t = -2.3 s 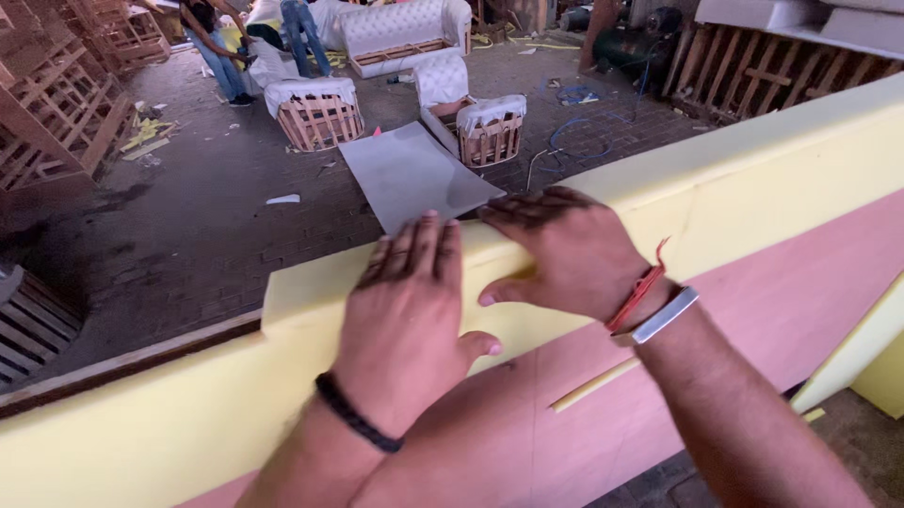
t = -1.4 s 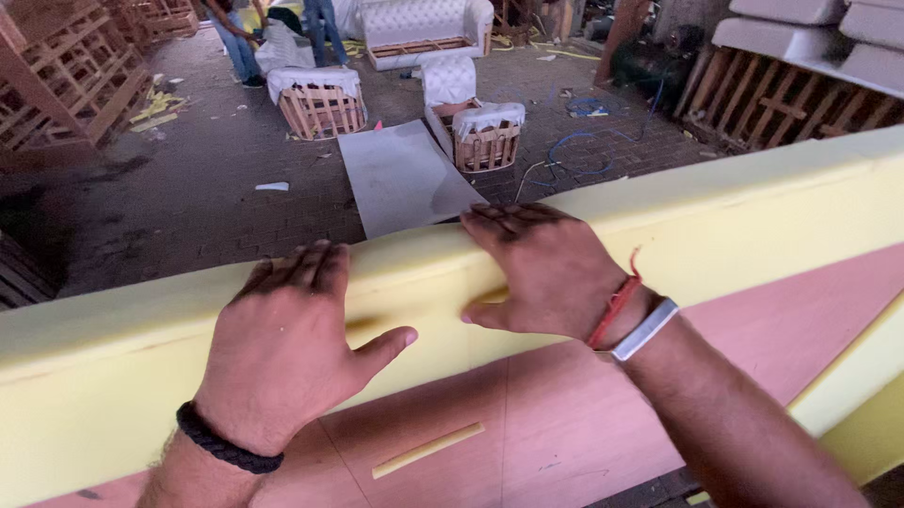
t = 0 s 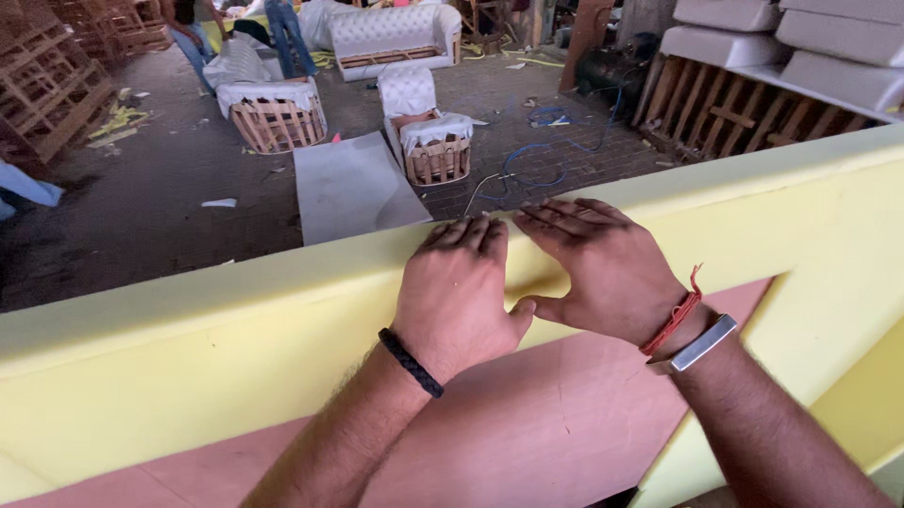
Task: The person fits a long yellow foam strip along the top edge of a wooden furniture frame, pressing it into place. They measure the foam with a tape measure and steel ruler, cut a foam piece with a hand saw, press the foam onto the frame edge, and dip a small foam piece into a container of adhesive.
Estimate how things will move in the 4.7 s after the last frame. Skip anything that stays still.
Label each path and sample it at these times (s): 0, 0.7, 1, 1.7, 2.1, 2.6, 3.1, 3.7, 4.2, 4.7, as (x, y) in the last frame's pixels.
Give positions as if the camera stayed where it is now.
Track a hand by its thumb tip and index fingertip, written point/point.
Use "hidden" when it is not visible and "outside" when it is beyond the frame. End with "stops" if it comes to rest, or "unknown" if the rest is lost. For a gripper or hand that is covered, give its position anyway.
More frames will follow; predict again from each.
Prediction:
left hand: (524, 307)/(489, 231) (711, 383)/(713, 295) outside outside outside outside outside outside outside outside
right hand: (537, 304)/(529, 217) (688, 338)/(739, 245) outside outside outside outside outside outside outside outside

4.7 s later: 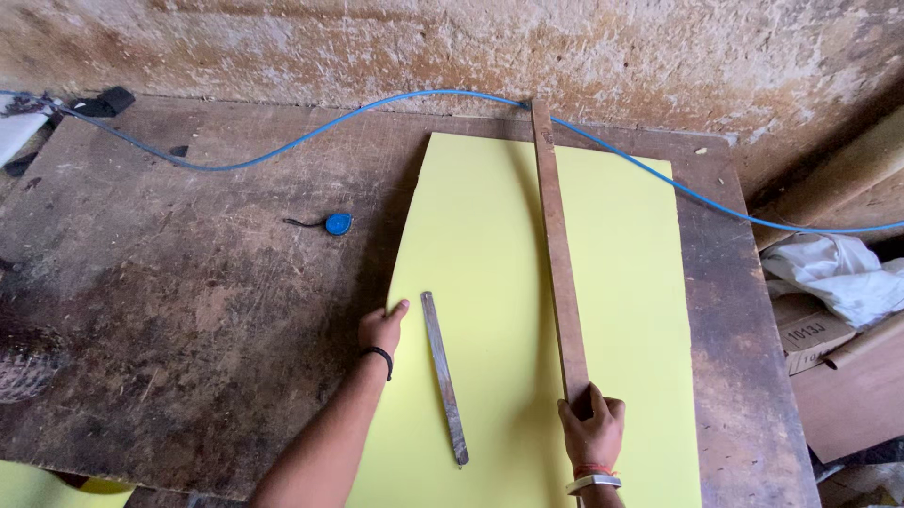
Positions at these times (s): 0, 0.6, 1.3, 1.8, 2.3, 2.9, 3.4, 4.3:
large yellow foam sheet: (530, 332) (510, 321) (522, 349) stops
long wooden straightedge: (565, 303) (575, 318) (616, 333) stops
steel ruler blade: (445, 378) (445, 378) (470, 384) (460, 386) (481, 365) (454, 364) (462, 444) (431, 486)
blue tape measure: (338, 223) (338, 223) (362, 264) (361, 402) (336, 394) (343, 388) (344, 394) (342, 398)
left hand: (406, 302)/(402, 317) (389, 291)/(380, 296) (373, 280)/(373, 258) (407, 414)/(399, 382) (356, 397)/(357, 395) (365, 389)/(367, 389) (367, 394)/(375, 396) (366, 399)/(376, 398)
right hand: (560, 403)/(589, 385) (563, 418)/(595, 404) (458, 407)/(473, 407) (401, 414)/(402, 419) (431, 404)/(440, 407) (397, 396)/(410, 402) (423, 470)/(427, 468) outside/(401, 507)

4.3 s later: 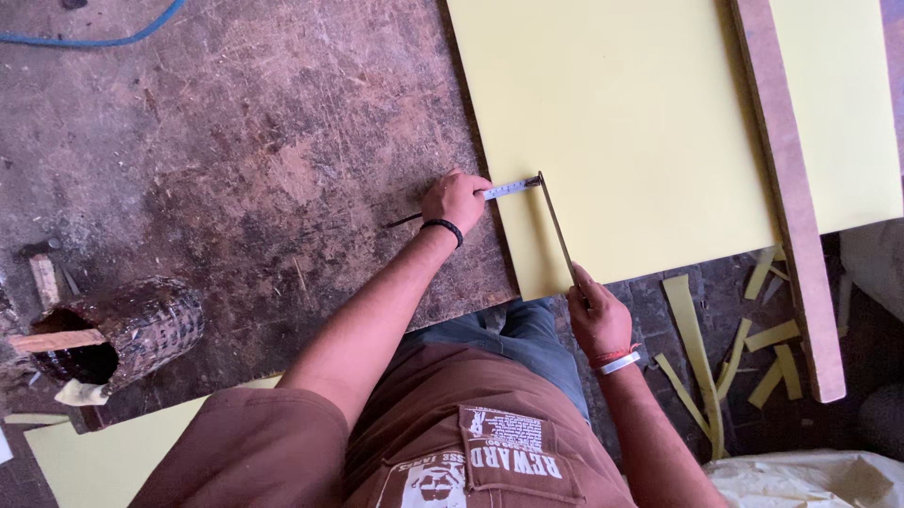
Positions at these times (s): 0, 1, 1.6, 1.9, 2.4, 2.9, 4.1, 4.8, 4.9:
long wooden straightedge: (788, 176) (788, 176) (788, 176) (788, 176) (788, 176) (788, 176) outside outside outside
steel ruler blade: (562, 243) (573, 274) (554, 80) (537, 38) (527, 19) (519, 10) (590, 90) (504, 154) (495, 155)
blue tape measure: (479, 193) (486, 211) outside outside outside outside outside stops
left hand: (481, 192)/(490, 187) (486, 210)/(494, 207) outside outside outside outside (475, 91)/(449, 63) (509, 47)/outside (507, 45)/outside
right hand: (571, 288)/(574, 264) (585, 317)/(583, 289) (558, 129)/(564, 97) (542, 85)/(545, 55) (530, 56)/(533, 29) (527, 45)/(523, 22) (582, 145)/(610, 133) (526, 197)/(548, 174) (522, 193)/(544, 169)

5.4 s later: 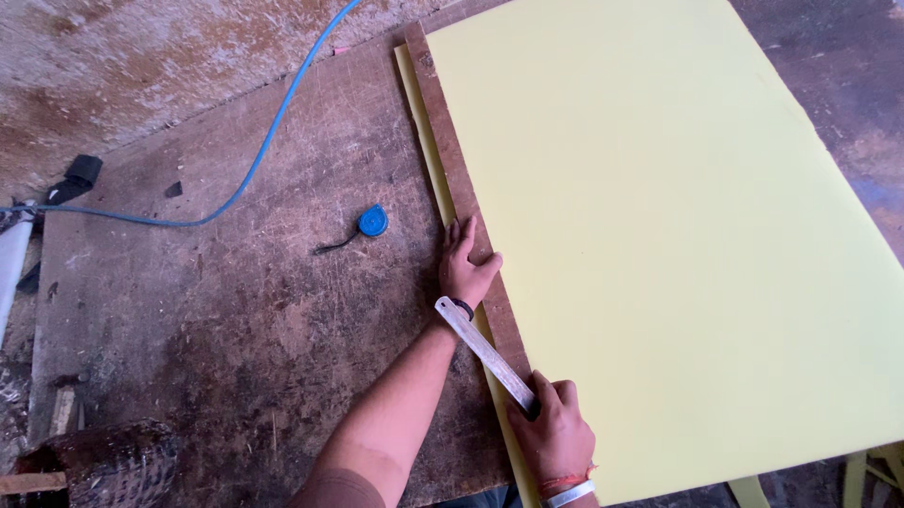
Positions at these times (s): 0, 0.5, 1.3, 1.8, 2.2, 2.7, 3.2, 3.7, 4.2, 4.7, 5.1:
long wooden straightedge: (487, 275) (485, 267) (503, 319) (492, 280) (485, 246) (470, 203) (472, 206) (487, 256) (513, 350) (520, 371) (517, 341)
steel ruler blade: (489, 358) (500, 358) (521, 400) (552, 350) (560, 236) (451, 87) (446, 98) (515, 308) (534, 379) outside outside
left hand: (498, 254)/(470, 214) (499, 250)/(472, 209) (497, 248)/(472, 210) (490, 237)/(480, 210) (467, 219)/(445, 141) (471, 235)/(446, 156) (470, 238)/(452, 180) (467, 226)/(447, 153) (507, 372)/(488, 274) (506, 354)/(489, 259) (511, 358)/(488, 301)
right hand: (510, 402)/(534, 372) (511, 421)/(542, 380) (533, 467)/(562, 432) (569, 415)/(582, 387) (545, 318)/(555, 303) (467, 130)/(467, 105) (454, 134)/(454, 109) (532, 364)/(523, 319) (547, 429)/(543, 389) outside outside

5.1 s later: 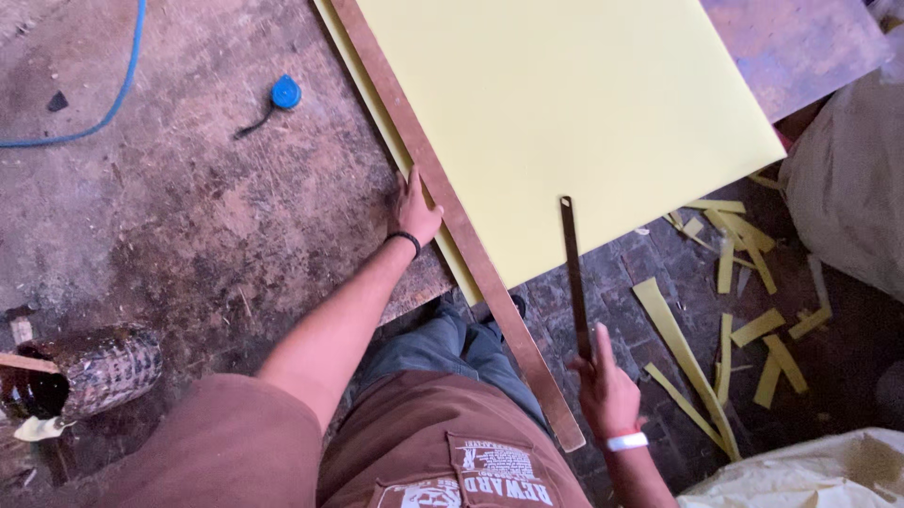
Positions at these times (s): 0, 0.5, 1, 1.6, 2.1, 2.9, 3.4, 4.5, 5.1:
long wooden straightedge: (445, 198) (454, 138) (476, 34) hidden hidden hidden hidden hidden hidden
steel ruler blade: (576, 285) (563, 192) (510, 89) hidden hidden hidden hidden hidden hidden
long yellow foam strip: hidden (401, 125) (338, 164) (315, 470) outside outside outside outside hidden
left hand: (440, 207)/(411, 160) (444, 190)/(445, 193) (363, 256)/(346, 252) outside outside outside outside outside unknown
right hand: (579, 364)/(594, 335) (563, 254)/(554, 261) (562, 143)/(561, 146) (236, 396)/(229, 403) outside outside outside outside unknown

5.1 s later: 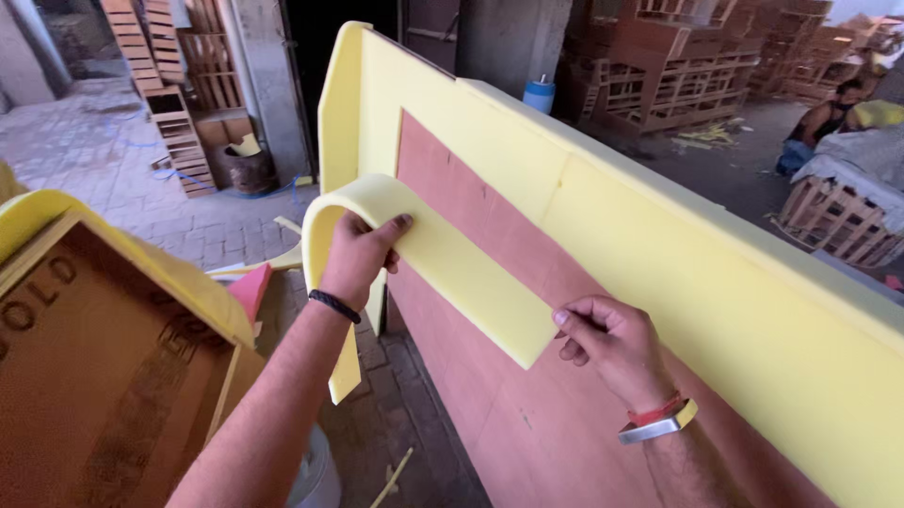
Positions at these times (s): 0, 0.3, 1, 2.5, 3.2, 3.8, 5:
long yellow foam strip: (374, 198) (384, 87) (408, 9) (435, 34) (431, 32) (432, 36) (409, 27)
left hand: (406, 217)/(400, 218) (402, 105)/(399, 105) (430, 23)/(426, 26) (438, 53)/(436, 63) (440, 58)/(433, 71) (443, 68)/(425, 75) (421, 46)/(420, 28)
right hand: (561, 316)/(558, 319) (513, 168)/(512, 173) (490, 76)/(499, 79) (498, 103)/(508, 109) (447, 116)/(473, 87) (440, 103)/(463, 80) (430, 99)/(439, 69)

